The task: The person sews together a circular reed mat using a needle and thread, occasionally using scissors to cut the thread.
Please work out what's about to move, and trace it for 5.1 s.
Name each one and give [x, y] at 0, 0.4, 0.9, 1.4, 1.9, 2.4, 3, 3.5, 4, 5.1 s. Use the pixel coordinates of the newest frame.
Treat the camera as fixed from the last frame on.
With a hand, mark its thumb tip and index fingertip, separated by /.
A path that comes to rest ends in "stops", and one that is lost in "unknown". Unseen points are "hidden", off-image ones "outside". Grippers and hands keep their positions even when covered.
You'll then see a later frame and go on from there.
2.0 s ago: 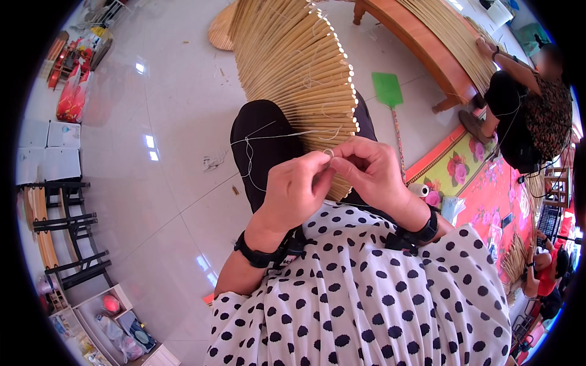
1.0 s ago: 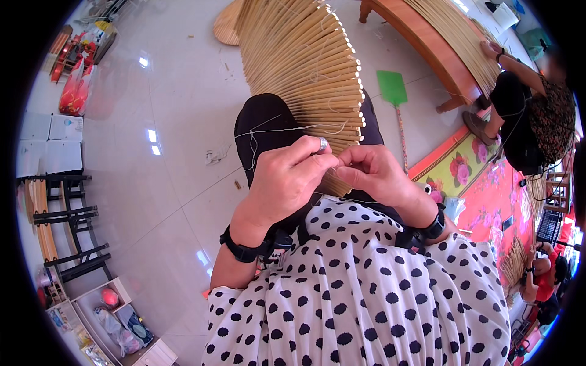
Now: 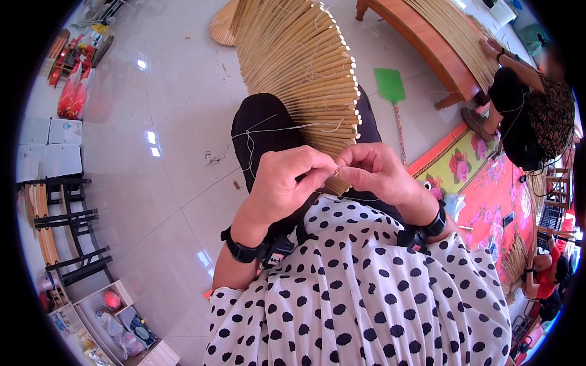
white thread with needle: [336, 169] [335, 168] [331, 155] [335, 153] [321, 138] [314, 135] [313, 135] [322, 132] [334, 128] [345, 127]
left hand: [330, 171]/[329, 165] [325, 165]/[324, 162] [324, 153]/[321, 148] [332, 158]/[338, 153] [317, 146]/[319, 149] [311, 142]/[312, 146] [310, 142]/[310, 146] [318, 139]/[319, 144] [330, 134]/[332, 138] [340, 131]/[338, 128]
right hand: [341, 171]/[336, 175] [338, 170]/[334, 172] [337, 162]/[339, 151] [340, 154]/[344, 151] [350, 138]/[342, 124] [343, 133]/[336, 128] [356, 130]/[344, 116] [351, 132]/[343, 125] [350, 135]/[342, 125] [349, 129]/[348, 119]

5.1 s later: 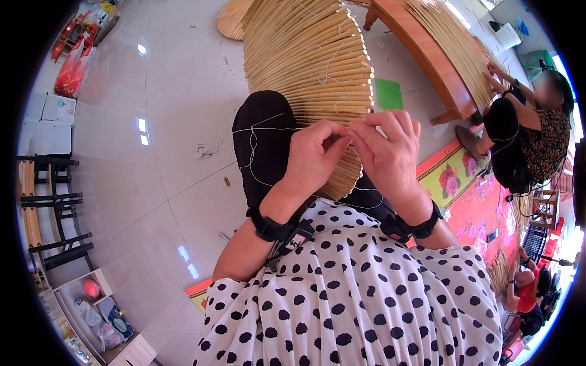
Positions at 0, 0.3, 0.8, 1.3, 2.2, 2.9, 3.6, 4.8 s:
white thread with needle: [352, 134] [350, 131] [351, 129] [335, 135] [330, 140] [324, 136] [329, 121] [333, 142]
left hand: [345, 138]/[344, 134] [341, 135]/[339, 132] [338, 131]/[335, 128] [318, 148]/[313, 143] [302, 152]/[304, 152] [302, 140]/[305, 139] [304, 120]/[312, 122] [321, 160]/[320, 150]
right hand: [356, 136]/[357, 127] [364, 135]/[365, 129] [368, 134]/[370, 128] [368, 131]/[370, 128] [374, 131]/[375, 124] [360, 136]/[353, 121] [364, 135]/[362, 130] [354, 168]/[353, 160]

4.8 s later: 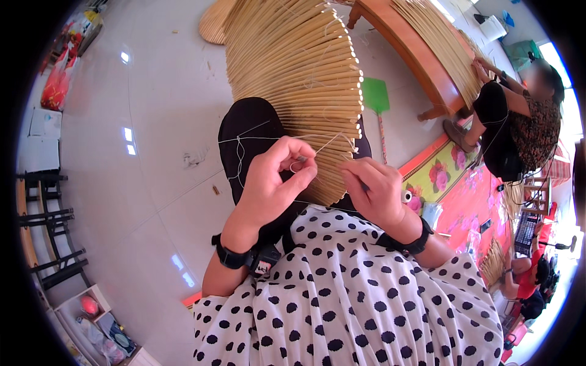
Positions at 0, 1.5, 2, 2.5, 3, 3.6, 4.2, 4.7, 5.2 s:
white thread with needle: [322, 148] [345, 143] [337, 136] [342, 135] [338, 137] [330, 137] [328, 135] [335, 133] [337, 141]
left hand: [311, 169]/[310, 158] [337, 141]/[331, 139] [325, 132]/[323, 130] [330, 127]/[330, 125] [323, 143]/[321, 139] [325, 134]/[323, 133] [322, 127]/[321, 131] [329, 125]/[327, 127] [329, 133]/[327, 135]
right hand: [345, 174]/[343, 166] [351, 155]/[345, 162] [357, 152]/[346, 151] [359, 158]/[342, 151] [356, 160]/[342, 151] [345, 161]/[331, 156] [341, 160]/[324, 147] [351, 160]/[336, 147] [353, 168]/[339, 156]

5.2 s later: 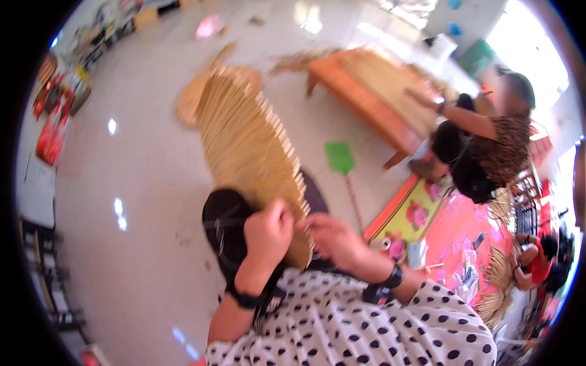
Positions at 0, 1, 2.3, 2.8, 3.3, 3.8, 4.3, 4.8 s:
circular reed mat: [252, 156] [252, 156] [252, 156] [252, 156] [248, 166] [257, 169] [255, 169] [236, 157]
white thread with needle: [295, 215] [297, 219] [282, 202] [242, 213] [229, 226] [232, 257] [265, 278] [289, 295]
left hand: [287, 209]/[286, 211] [285, 214]/[285, 209] [274, 202]/[276, 204] [225, 202]/[231, 200] [217, 217]/[223, 216] [235, 255]/[238, 255] [271, 277]/[272, 276] [297, 294]/[299, 291]
right hand: [312, 235]/[299, 227] [317, 233]/[311, 219] [305, 203]/[309, 197] [317, 202]/[322, 186] [291, 172]/[297, 173] [312, 162]/[306, 161] [338, 155]/[326, 153] [350, 160]/[336, 152]

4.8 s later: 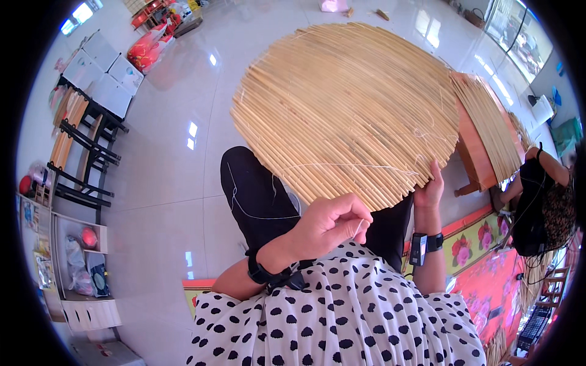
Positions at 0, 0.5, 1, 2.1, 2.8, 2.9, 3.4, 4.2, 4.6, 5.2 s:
circular reed mat: [348, 114] [339, 122] [357, 151] [364, 140] stops
white thread with needle: [357, 222] [365, 233] [377, 207] [383, 188] [386, 191] [388, 191] [390, 194] [387, 197] [381, 184] [383, 191]
left hand: [365, 223]/[366, 223] [367, 232]/[374, 230] [374, 205]/[373, 204] [380, 166]/[383, 168] [387, 193]/[395, 179] [389, 196]/[395, 181] [384, 192]/[386, 188] [385, 195]/[390, 193] [376, 181]/[382, 176] [380, 192]/[382, 188]
right hand: [436, 160]/[426, 150] [429, 173]/[414, 160] [417, 194]/[407, 185] [385, 198]/[383, 194] [389, 195]/[387, 192] [389, 196]/[386, 193] [396, 196]/[393, 196] [388, 199]/[386, 197] [384, 193]/[383, 195] [383, 191]/[382, 194]

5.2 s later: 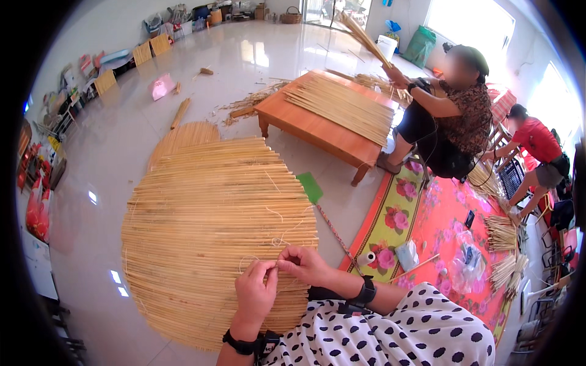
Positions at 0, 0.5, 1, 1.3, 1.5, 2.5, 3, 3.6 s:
white thread with needle: [277, 264] [264, 255] [281, 261] [283, 260] [287, 262] [280, 261] [281, 254] [277, 262]
left hand: [274, 268]/[273, 265] [254, 263]/[254, 263] [276, 264]/[276, 264] [280, 266]/[279, 266] [282, 271]/[283, 266] [283, 269]/[278, 252] [279, 269]/[274, 251] [269, 263]/[269, 258]
right hand: [277, 263]/[280, 263] [282, 258]/[282, 259] [285, 268]/[278, 254] [288, 258]/[285, 252] [285, 255]/[284, 254] [284, 260]/[281, 257] [285, 258]/[282, 256] [281, 263]/[280, 261]

